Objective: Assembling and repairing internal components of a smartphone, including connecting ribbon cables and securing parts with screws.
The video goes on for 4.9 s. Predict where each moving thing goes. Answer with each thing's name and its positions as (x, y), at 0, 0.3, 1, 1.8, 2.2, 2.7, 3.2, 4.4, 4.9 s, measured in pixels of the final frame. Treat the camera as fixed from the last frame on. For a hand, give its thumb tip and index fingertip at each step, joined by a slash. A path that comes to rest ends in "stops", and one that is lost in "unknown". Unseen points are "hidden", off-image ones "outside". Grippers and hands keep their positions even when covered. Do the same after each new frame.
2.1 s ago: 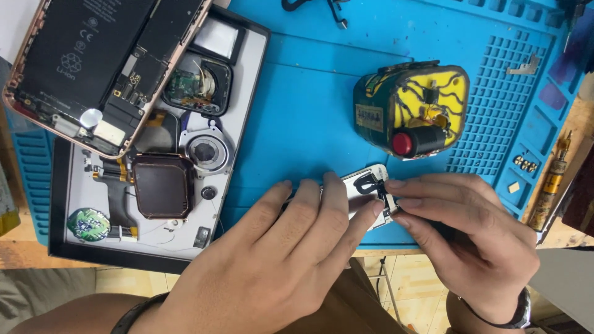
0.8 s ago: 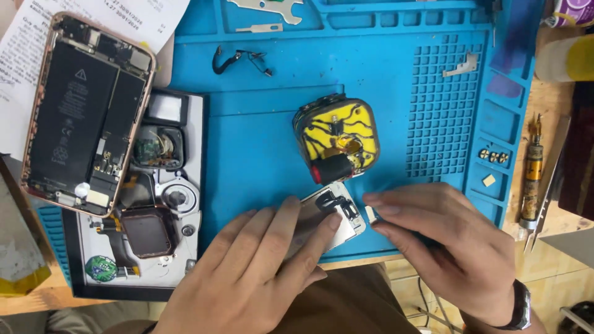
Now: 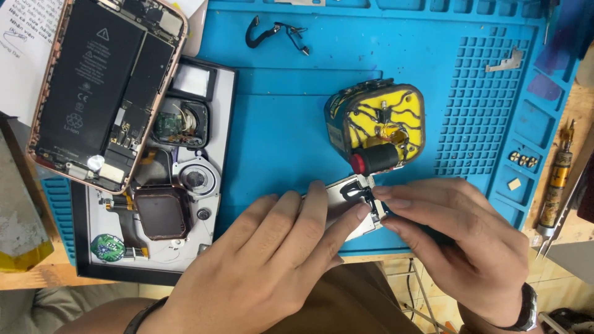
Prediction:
white phone screen assembly: (332, 210) (332, 211) (329, 203) (330, 199) stops
small silver earpiece part: (380, 208) (376, 207) (367, 202) (367, 199) (366, 198) (362, 198) (358, 192) hidden (360, 198)
left hand: (343, 253)/(362, 205) (340, 250)/(362, 205) (331, 246)/(354, 204) (329, 240)/(348, 198) (329, 242)/(346, 199) (329, 241)/(340, 199) (328, 244)/(345, 198) (360, 220)/(326, 188) (341, 225)/(345, 189)
right hand: (384, 228)/(392, 203) (381, 226)/(389, 201) (373, 225)/(372, 214) (376, 225)/(371, 212) (373, 225)/(367, 214) (364, 228)/(363, 213) (362, 233)/(356, 204) (369, 245)/(357, 208) (359, 231)/(359, 208)

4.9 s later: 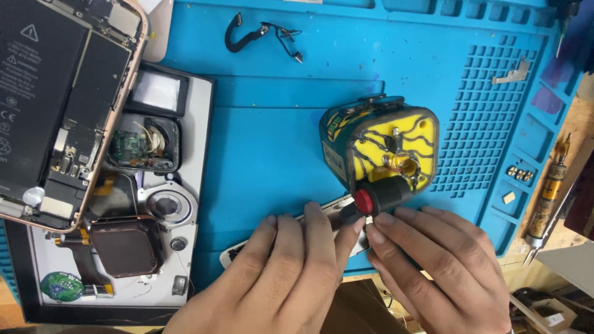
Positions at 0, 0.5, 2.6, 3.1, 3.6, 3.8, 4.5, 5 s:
white phone screen assembly: (332, 223) (348, 227) (327, 223) (355, 212) (363, 209) (382, 219) (381, 256) outside
small silver earpiece part: (368, 221) (388, 228) hidden hidden hidden hidden hidden hidden
left hand: (349, 253)/(356, 216) (361, 276)/(379, 224) (240, 223)/(219, 212) (358, 235)/(324, 226) (365, 216)/(322, 215) (408, 238)/(405, 204) (385, 267)/(432, 254) outside
right hand: (367, 257)/(368, 233) (396, 270)/(395, 242) (358, 235)/(371, 208) (358, 227)/(376, 213) (389, 274)/(389, 232) (406, 254)/(407, 220) (431, 249)/(431, 231) outside

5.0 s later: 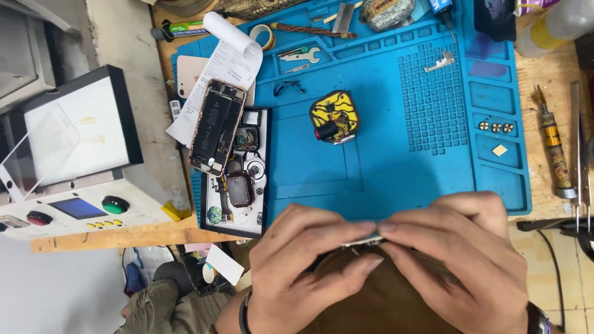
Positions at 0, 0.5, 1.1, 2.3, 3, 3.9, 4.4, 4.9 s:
white phone screen assembly: (353, 245) (363, 286) (364, 297) (364, 295) (357, 295) (356, 202) (354, 203) (342, 201)
yellow precision screwdriver: (553, 144) (553, 144) (553, 144) (553, 144) (553, 144) (553, 144) (560, 155) (555, 159)
metal tweezers: (578, 153) (578, 153) (578, 153) (578, 153) (578, 153) (586, 176) (570, 154) (560, 149)
left hand: (374, 254)/(355, 214) (364, 311)/(359, 293) (362, 330)/(355, 306) (365, 317)/(352, 296) (349, 311)/(344, 290) (383, 200)/(383, 193) (368, 199)/(370, 201) (364, 200)/(359, 201)
right hand: (381, 236)/(384, 225) (388, 313)/(435, 310) (382, 310)/(437, 324) (394, 309)/(455, 298) (379, 308)/(422, 298) (591, 208)/outside (575, 192)/(583, 183) (559, 191)/(572, 178)

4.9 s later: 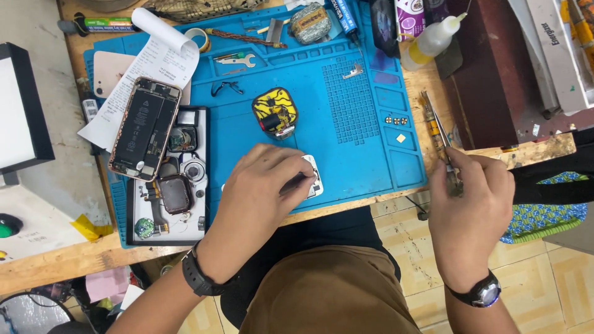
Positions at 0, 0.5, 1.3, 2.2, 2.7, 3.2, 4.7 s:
white phone screen assembly: (292, 184) (285, 181) (291, 178) (280, 171) (279, 171) (273, 172) (274, 174)
yellow precision screwdriver: (438, 141) (434, 144) (483, 165) (418, 92) (412, 91) (375, 148) (361, 154)
metal tweezers: (440, 132) (435, 130) (414, 111) stops
left hand: (311, 180)/(307, 180) (308, 177)/(307, 176) (313, 177)/(313, 179) (320, 189)/(317, 168) (318, 189)/(316, 167) (322, 187)/(308, 166) (319, 187)/(307, 167)
right hand: (444, 162)/(450, 150) (439, 162)/(445, 148) (516, 167)/(528, 176) (390, 104)/(443, 56) (380, 103)/(427, 51) (351, 157)/(396, 108) (341, 172)/(373, 117)

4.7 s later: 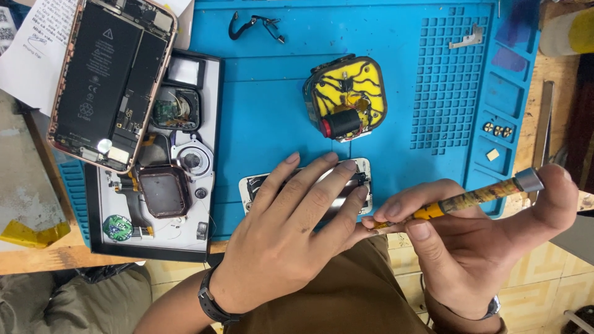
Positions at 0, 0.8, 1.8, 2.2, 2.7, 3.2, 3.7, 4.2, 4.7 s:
white phone screen assembly: (306, 192) (302, 182) (298, 181) (297, 182) stops
yellow precision screwdriver: (459, 201) (469, 202) (455, 201) (450, 203) (452, 207) (455, 202) (457, 203) (450, 228) (451, 227)
left hand: (374, 228)/(362, 195) (365, 194)/(358, 198) (357, 198)/(357, 192) (360, 196)/(353, 198) (358, 193)/(352, 195) (358, 192)/(346, 199) (354, 193)/(352, 193) (362, 191)/(352, 198) (361, 199)/(347, 199)
right hand: (412, 212)/(532, 169) (410, 188)/(407, 175) (399, 187)/(398, 176) (395, 189)/(398, 175) (398, 192)/(399, 172) (398, 188)/(399, 171) (399, 189)/(397, 172) (406, 235)/(429, 186) (441, 226)/(443, 202)

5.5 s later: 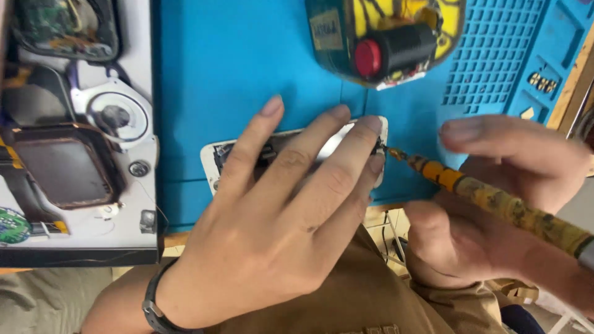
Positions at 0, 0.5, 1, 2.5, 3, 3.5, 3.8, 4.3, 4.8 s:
white phone screen assembly: (295, 161) (296, 167) (307, 172) (362, 261) (362, 261) (362, 261) (362, 261) (362, 261) (338, 204)
yellow precision screwdriver: (492, 199) (482, 155) (501, 134) outside outside outside outside outside outside
left hand: (382, 178)/(370, 161) (370, 183)/(368, 177) (390, 202)/(386, 189) outside outside outside outside outside (396, 210)/(428, 198)
right hand: (419, 203)/(487, 161) (430, 159)/(455, 138) (419, 133)/(546, 150) outside outside outside (554, 312)/outside (552, 265)/outside unknown

